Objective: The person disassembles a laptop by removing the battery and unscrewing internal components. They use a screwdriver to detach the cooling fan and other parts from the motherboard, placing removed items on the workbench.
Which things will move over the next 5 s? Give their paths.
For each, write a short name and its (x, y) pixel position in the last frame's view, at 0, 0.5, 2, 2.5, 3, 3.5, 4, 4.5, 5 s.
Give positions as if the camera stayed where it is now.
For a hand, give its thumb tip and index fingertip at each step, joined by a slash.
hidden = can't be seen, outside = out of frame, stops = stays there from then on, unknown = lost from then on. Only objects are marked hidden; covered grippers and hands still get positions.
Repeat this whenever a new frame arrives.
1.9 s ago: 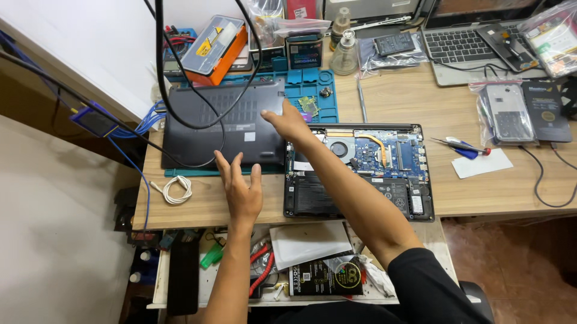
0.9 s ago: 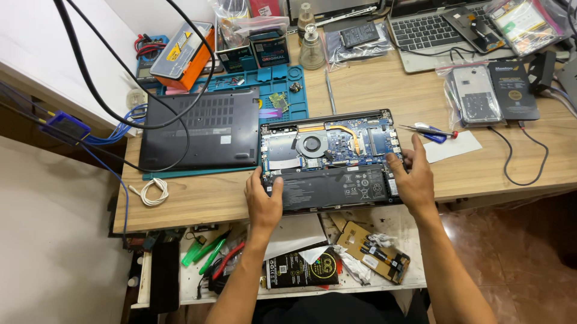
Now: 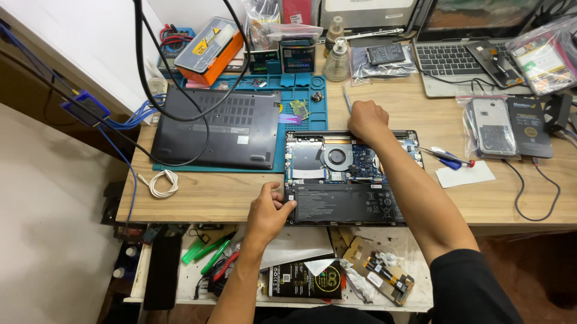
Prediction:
small screwdriver with red cap: (447, 157) (447, 157) (446, 196) (440, 196) (428, 185) (419, 179) (428, 178) (426, 182) (433, 182)
slim silver precision knife: (349, 102) (370, 94) stops
left hand: (295, 205)/(278, 186) (292, 202)/(281, 190) (305, 206)/(285, 180) (309, 223)/(285, 174) (308, 231)/(284, 174) stops
right hand: (353, 120)/(358, 116) (412, 115)/(408, 107) (444, 198)/(443, 191) (435, 198)/(432, 192) (411, 190)/(419, 177) (416, 178)/(428, 174) (414, 190)/(422, 165) (423, 194)/(415, 168) (420, 190)/(428, 172)

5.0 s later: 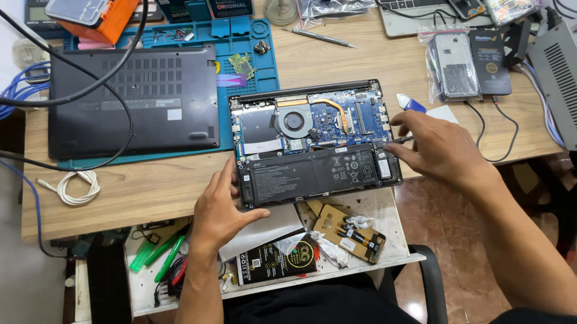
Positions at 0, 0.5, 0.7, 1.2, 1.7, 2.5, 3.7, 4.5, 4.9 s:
open laptop with exposed motherboard: (315, 144) (316, 145) (316, 145) (316, 145) (316, 145) (298, 150) (292, 150) (292, 150) (299, 147)
small screwdriver with red cap: (402, 140) (404, 142) (405, 142) (413, 166) (376, 193) (248, 176) hidden hidden (237, 137)
left hand: (270, 214)/(235, 155) (269, 188)/(251, 161) (304, 182)/(294, 157) (333, 165)/(330, 171) (234, 176)/(232, 183) (225, 180)/(227, 185) (219, 169)/(225, 176) (199, 173)/(189, 171) (262, 217)/(230, 173)
right hand: (388, 150)/(395, 128) (397, 149)/(396, 136) (398, 149)/(401, 136) (402, 170)/(406, 166) (377, 194)/(376, 191) (257, 172)/(256, 170) (237, 175)/(224, 163) (237, 170)/(219, 156) (241, 166)/(226, 156)

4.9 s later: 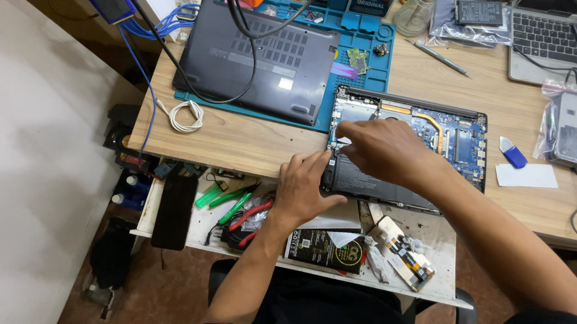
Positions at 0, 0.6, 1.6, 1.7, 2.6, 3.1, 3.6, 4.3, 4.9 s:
small screwdriver with red cap: (371, 119) (371, 121) (353, 148) (358, 151) (523, 130) (520, 138) stops
left hand: (346, 201)/(329, 152) (345, 199)/(330, 150) (341, 163)/(335, 145) (337, 158)/(339, 154) (291, 136)/(287, 138) (364, 199)/(368, 159) (358, 195)/(365, 165) (358, 195)/(363, 162) (352, 195)/(367, 154)
right hand: (353, 147)/(342, 133) (355, 147)/(348, 137) (361, 152)/(359, 147) (363, 151)/(364, 146) (522, 132)/(526, 131) (469, 200)/(472, 172) (454, 213)/(455, 178) (454, 216)/(450, 173) (456, 213)/(454, 170)

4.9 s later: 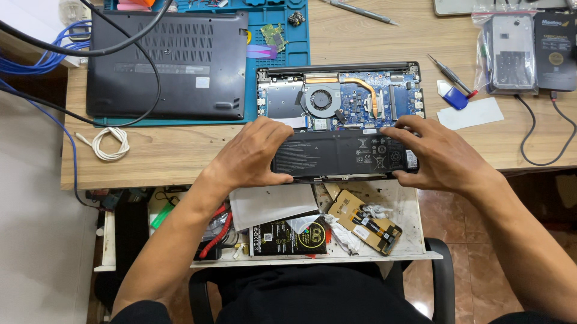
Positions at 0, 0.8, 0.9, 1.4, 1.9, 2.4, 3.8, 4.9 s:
flat black laptop battery: (336, 154) (339, 166) (341, 166) (336, 164) (336, 165) (337, 165) (314, 99) (180, 48)
left hand: (289, 181)/(289, 136) (300, 199)/(297, 149) (313, 204)/(304, 144) (369, 194)/(362, 129) (370, 192)/(363, 128) (370, 189)/(363, 128) (302, 131)/(292, 64) (191, 85)/(170, 26)
right hand: (396, 173)/(383, 129) (399, 185)/(388, 142) (399, 185)/(389, 141) (379, 144)/(382, 127) (381, 128)/(377, 128) (380, 125)/(376, 127) (438, 136)/(430, 112) (453, 131)/(447, 120)

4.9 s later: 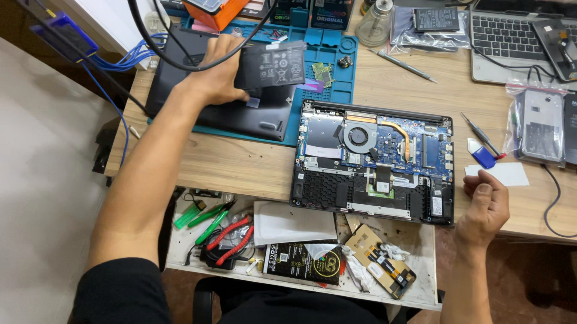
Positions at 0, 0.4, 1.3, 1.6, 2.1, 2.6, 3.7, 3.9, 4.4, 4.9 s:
flat black laptop battery: (245, 67) (228, 77) (227, 84) stops
left hand: (248, 101)/(244, 48) (234, 106)/(222, 69) (316, 164)/(311, 139) (314, 162)/(307, 142) (318, 163)/(306, 135) stops
right hand: (487, 185)/(480, 173) (483, 182)/(479, 170) (471, 170)/(472, 160) (473, 171)/(473, 162) (465, 172)/(470, 166) (466, 176)/(469, 169) (460, 114)/(459, 107) (461, 105)/(459, 102) (463, 107)/(462, 103) (480, 110)/(477, 104)

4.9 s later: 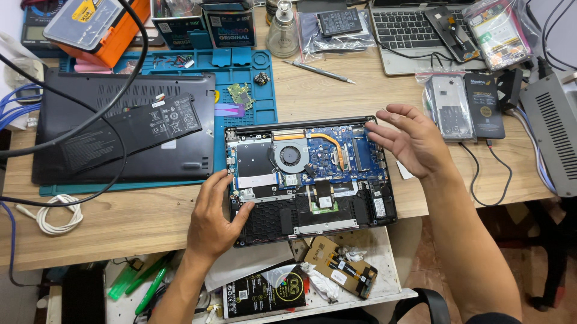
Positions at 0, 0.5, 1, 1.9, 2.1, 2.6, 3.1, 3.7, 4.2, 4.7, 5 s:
left hand: (251, 202)/(231, 175) (251, 201)/(231, 176) (249, 201)/(231, 175) (247, 200)/(230, 174) (248, 201)/(230, 174) (247, 201)/(230, 175) (251, 202)/(233, 175) (356, 133)/(355, 130) (356, 127)/(355, 129) stops
right hand: (392, 115)/(389, 109) (365, 129)/(360, 118) (387, 121)/(388, 113) (368, 133)/(369, 134) (369, 137)/(368, 138) (364, 129)/(366, 126) (365, 127)/(366, 125) (366, 126)/(368, 126) stops

